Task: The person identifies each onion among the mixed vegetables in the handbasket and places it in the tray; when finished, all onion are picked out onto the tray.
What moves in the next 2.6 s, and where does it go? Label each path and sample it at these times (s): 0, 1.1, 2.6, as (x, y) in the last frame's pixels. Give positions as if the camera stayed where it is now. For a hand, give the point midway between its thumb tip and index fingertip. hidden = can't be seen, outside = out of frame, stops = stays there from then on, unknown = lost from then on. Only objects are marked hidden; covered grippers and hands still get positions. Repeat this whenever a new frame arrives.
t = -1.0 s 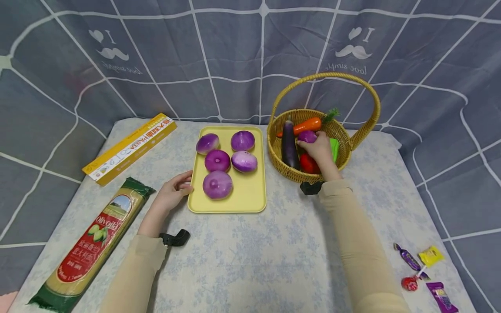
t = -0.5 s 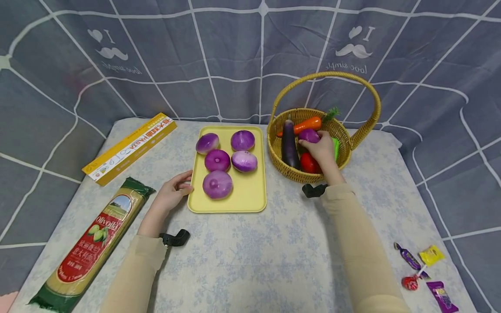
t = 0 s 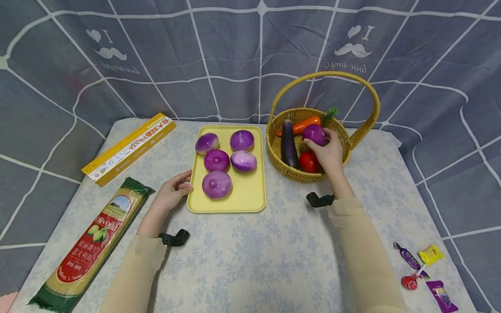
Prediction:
purple onion: (315, 136) (257, 177) (249, 185)
right hand: (314, 133) (256, 178) (246, 185)

